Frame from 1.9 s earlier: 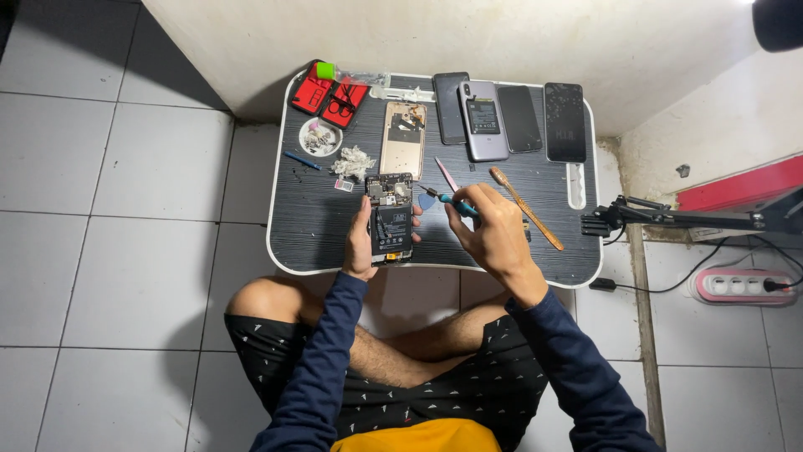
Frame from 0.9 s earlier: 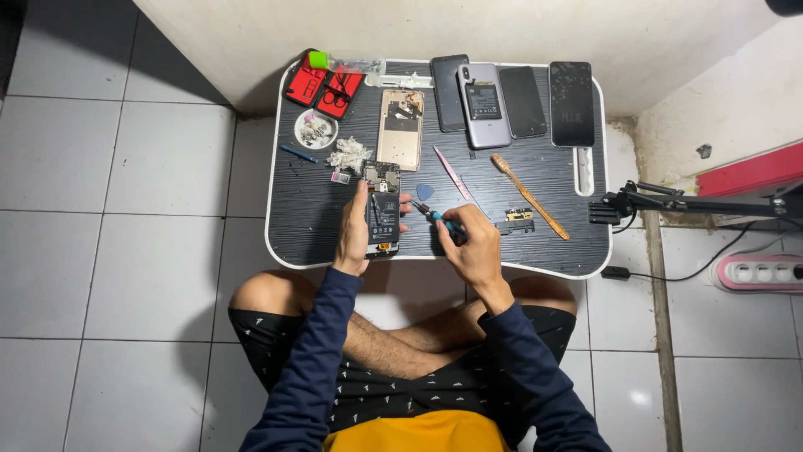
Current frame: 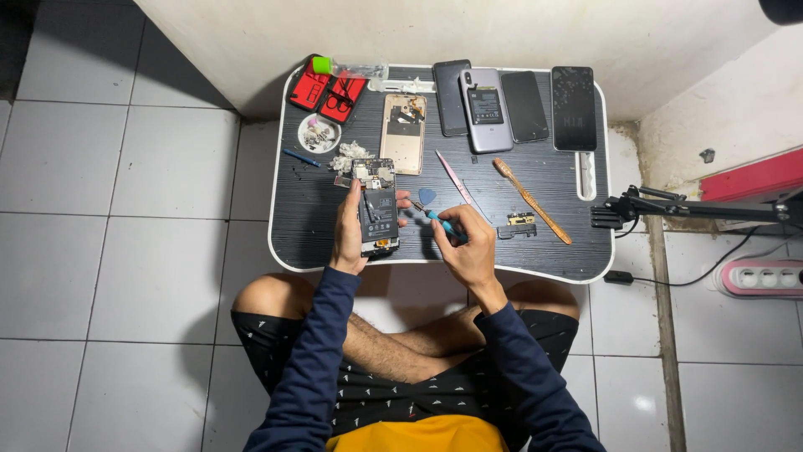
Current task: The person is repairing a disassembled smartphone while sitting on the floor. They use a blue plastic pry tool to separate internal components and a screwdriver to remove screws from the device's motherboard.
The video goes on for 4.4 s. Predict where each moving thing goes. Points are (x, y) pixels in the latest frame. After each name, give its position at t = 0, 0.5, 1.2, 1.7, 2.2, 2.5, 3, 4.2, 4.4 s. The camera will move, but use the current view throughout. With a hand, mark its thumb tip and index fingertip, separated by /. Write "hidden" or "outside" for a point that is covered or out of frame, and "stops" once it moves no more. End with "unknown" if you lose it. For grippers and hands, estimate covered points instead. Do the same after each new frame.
opened smartphone with exposed battery: (376, 207) (373, 187) (375, 159) (376, 200) (371, 208) (373, 208) (377, 211) (390, 218) (391, 219)
teal-handled screwdriver: (438, 218) (439, 206) (439, 188) (449, 199) (448, 211) (445, 212) (444, 215) (431, 195) (433, 197)
left hand: (356, 186)/(390, 192) (353, 162)/(387, 173) (357, 121)/(385, 145) (348, 180)/(397, 185) (344, 192)/(389, 191) (347, 192)/(392, 194) (352, 194)/(397, 198) (351, 210)/(369, 203) (360, 213)/(370, 201)
right hand: (434, 220)/(440, 219) (434, 205)/(440, 205) (435, 187)/(441, 186) (449, 194)/(450, 194) (447, 209)/(447, 206) (442, 212)/(445, 208) (443, 213)/(439, 210) (404, 194)/(410, 191) (406, 195)/(413, 192)

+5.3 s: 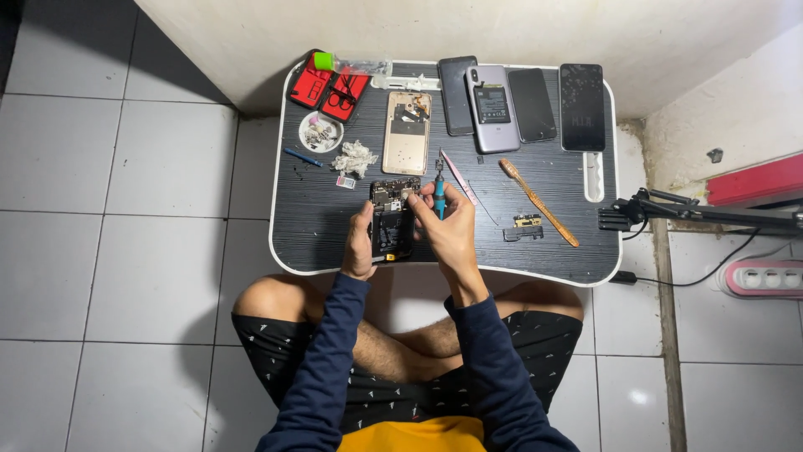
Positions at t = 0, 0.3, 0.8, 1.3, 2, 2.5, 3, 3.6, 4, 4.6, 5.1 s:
opened smartphone with exposed battery: (394, 220) (387, 222) (380, 230) (375, 235) (378, 232) (377, 233) (377, 231) (391, 222) (388, 216) stops
teal-handled screwdriver: (439, 192) (437, 197) (430, 226) (424, 240) (430, 232) (434, 231) (428, 240) (443, 216) (442, 222) (440, 215) (439, 214)
left hand: (359, 211)/(375, 203) (350, 208)/(373, 199) (357, 207)/(369, 195) (352, 216)/(373, 203) (345, 208)/(363, 199) (347, 209)/(364, 199) (349, 209)/(367, 200) (372, 201)/(403, 199) (364, 197)/(410, 199) stops
right hand: (407, 195)/(417, 194) (410, 204)/(413, 195) (410, 228)/(407, 209) (401, 243)/(396, 218) (410, 237)/(401, 215) (419, 238)/(407, 214) (409, 242)/(404, 217) (428, 221)/(420, 206) (436, 225)/(441, 203) (438, 215)/(435, 211) (437, 215)/(434, 209)

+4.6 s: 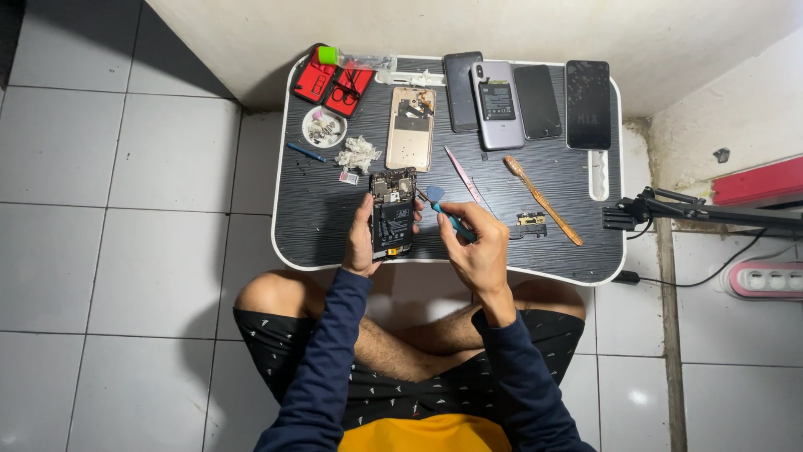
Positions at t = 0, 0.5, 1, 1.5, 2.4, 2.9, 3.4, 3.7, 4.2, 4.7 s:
teal-handled screwdriver: (444, 213) (443, 212) (443, 212) (440, 207) (438, 208) (440, 207) (435, 187) (431, 181) (429, 179) (427, 174)
right hand: (442, 213)/(439, 209) (441, 213)/(438, 208) (441, 213)/(437, 208) (438, 212)/(436, 206) (438, 210)/(438, 203) (436, 211)/(438, 204) (426, 190)/(435, 189) (429, 187)/(423, 186) (423, 191)/(420, 175) (411, 175)/(412, 174)

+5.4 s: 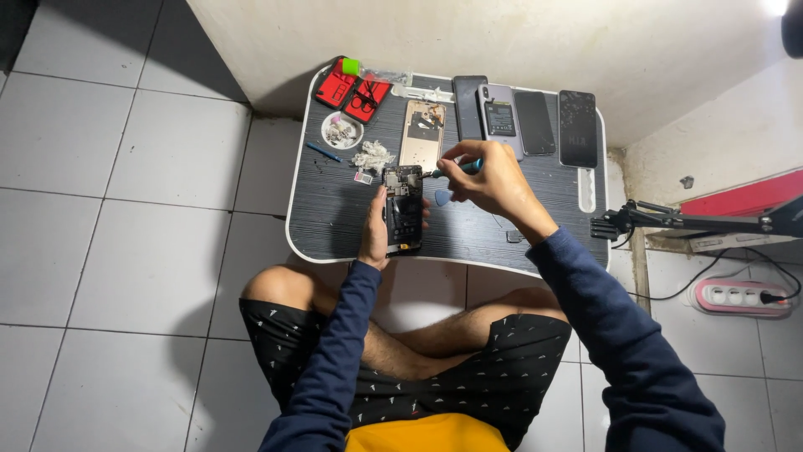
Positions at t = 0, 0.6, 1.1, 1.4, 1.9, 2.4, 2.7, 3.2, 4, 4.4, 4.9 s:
opened smartphone with exposed battery: (404, 210) (403, 208) (401, 208) (402, 208) (400, 207) (403, 186) (404, 182) (393, 182) (403, 176) (401, 173) (390, 173)
teal-handled screwdriver: (453, 169) (448, 168) (446, 169) (447, 170) (444, 172) (458, 161) (457, 158) (455, 166) (455, 174) (461, 172) (456, 150)
left hand: (381, 187)/(419, 192) (381, 187)/(419, 195) (379, 187)/(419, 195) (379, 186)/(419, 195) (376, 184)/(418, 190) (386, 157)/(422, 173) (387, 153)/(419, 170) (375, 158)/(396, 168) (388, 148)/(408, 154) (386, 149)/(405, 155) (372, 147)/(398, 157)
right hand: (438, 166)/(438, 167) (441, 167)/(441, 156) (439, 175)/(438, 161) (437, 172)/(435, 165) (440, 178)/(438, 163) (454, 163)/(455, 154) (456, 161)/(457, 153) (455, 170)/(460, 164) (453, 175)/(460, 172) (460, 174)/(466, 170) (457, 156)/(454, 153)

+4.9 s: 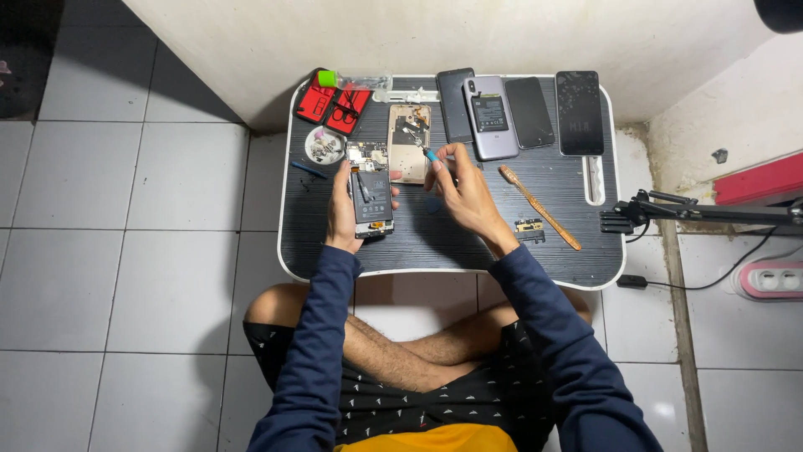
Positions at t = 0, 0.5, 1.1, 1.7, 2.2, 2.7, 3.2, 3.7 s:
opened smartphone with exposed battery: (370, 190) (378, 194) (380, 197) (373, 199) (372, 206) (371, 212) (376, 213) (381, 209)
teal-handled screwdriver: (434, 159) (414, 160) (417, 169) (424, 154) (435, 169) (442, 210) (442, 208) (448, 197)
left hand: (347, 165)/(377, 171) (356, 169)/(386, 178) (362, 169)/(397, 187) (351, 168)/(394, 179) (344, 176)/(396, 191) (337, 184)/(403, 199) (342, 184)/(409, 199) (357, 184)/(407, 189)
right hand: (435, 166)/(433, 163) (398, 169)/(396, 156) (405, 171)/(404, 168) (417, 165)/(418, 164) (418, 179)/(418, 174) (440, 211)/(438, 204) (440, 207)/(433, 207) (443, 198)/(443, 202)

